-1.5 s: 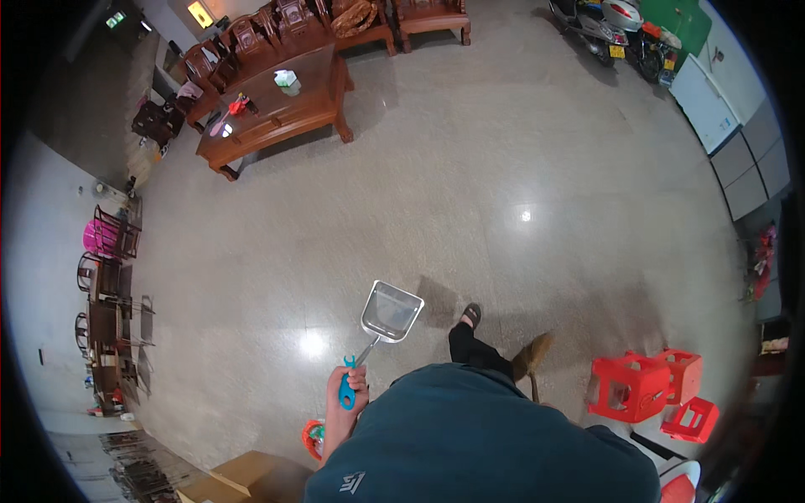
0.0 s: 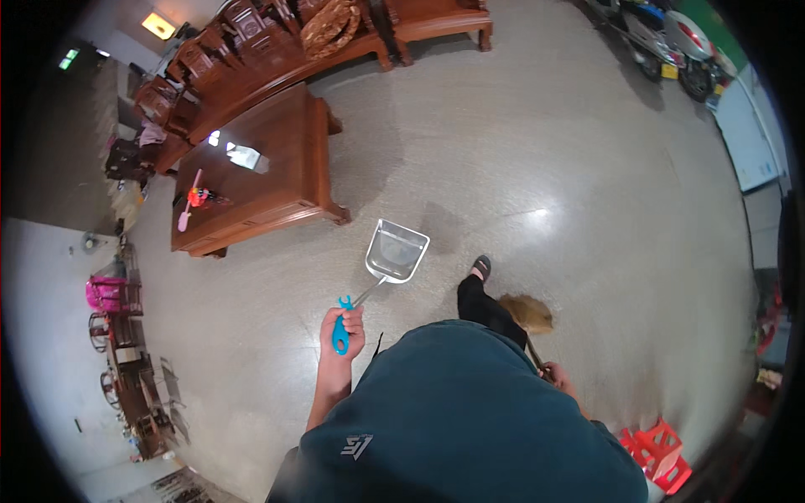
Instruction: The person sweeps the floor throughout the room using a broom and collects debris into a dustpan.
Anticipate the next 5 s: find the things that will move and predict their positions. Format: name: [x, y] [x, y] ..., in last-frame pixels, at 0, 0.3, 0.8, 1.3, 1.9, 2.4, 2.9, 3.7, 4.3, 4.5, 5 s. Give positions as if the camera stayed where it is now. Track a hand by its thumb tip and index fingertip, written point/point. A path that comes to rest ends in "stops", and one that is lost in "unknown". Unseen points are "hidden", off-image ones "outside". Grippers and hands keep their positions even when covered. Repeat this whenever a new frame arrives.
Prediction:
metal dustpan with long blue-grip handle: [394, 255] [385, 208] [380, 106] [395, 70] [408, 34] [440, 23] [458, 20] [511, 8] [529, 3] [532, 2] outside
straw broom with wooden handle: [528, 340] [540, 268] [502, 124] [450, 53] [459, 43] [519, 30] [536, 54] [566, 26] [607, 40] [627, 61] [612, 36]
left hand: [341, 311]/[351, 312] [340, 245]/[348, 249] [365, 148]/[365, 151] [357, 96]/[364, 100] [376, 42]/[388, 45] [404, 24]/[409, 29] [428, 19]/[430, 21] [479, 0]/[482, 5] outside outside outside
right hand: [545, 367]/[543, 369] [562, 255]/[564, 255] [535, 150]/[531, 151] [479, 75]/[480, 77] [477, 55]/[477, 56] [529, 45]/[529, 49] [542, 56]/[545, 63] [573, 38]/[574, 39] [609, 48]/[610, 52] [624, 66]/[623, 67] [617, 43]/[617, 43]

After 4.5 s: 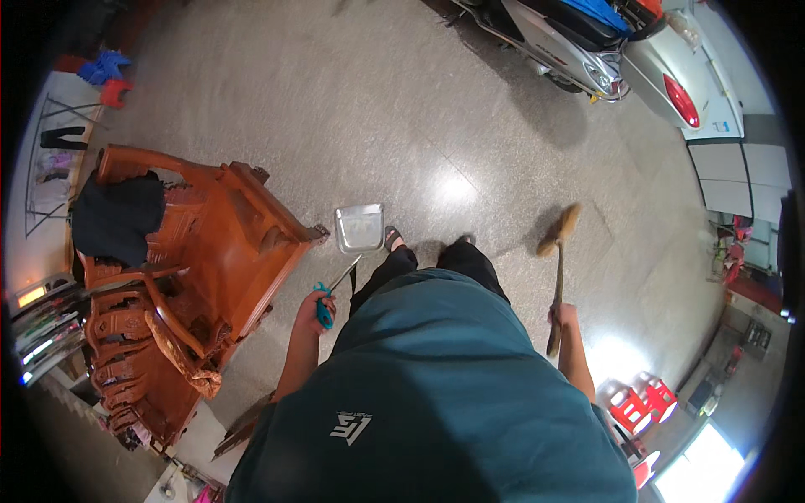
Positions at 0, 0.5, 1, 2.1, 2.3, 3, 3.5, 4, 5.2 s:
metal dustpan with long blue-grip handle: [360, 230] [388, 198] [406, 182] [406, 129] [415, 149] [421, 221] [386, 231] [368, 244] [366, 179]
straw broom with wooden handle: [560, 258] [534, 191] [488, 108] [558, 88] [512, 75] [487, 78] [431, 111] [363, 112] [313, 37]
left hand: [324, 293]/[332, 297] [353, 283]/[361, 286] [378, 258]/[389, 259] [423, 224]/[433, 219] [455, 239]/[462, 234] [458, 277]/[464, 275] [439, 293]/[445, 287] [445, 293]/[448, 285] [447, 216]/[446, 203]
right hand: [551, 308]/[549, 314] [546, 238]/[548, 243] [533, 152]/[537, 156] [575, 118]/[577, 122] [549, 102]/[552, 104] [574, 98]/[565, 96] [487, 95]/[493, 93] [437, 84]/[441, 84] [350, 15]/[353, 14]

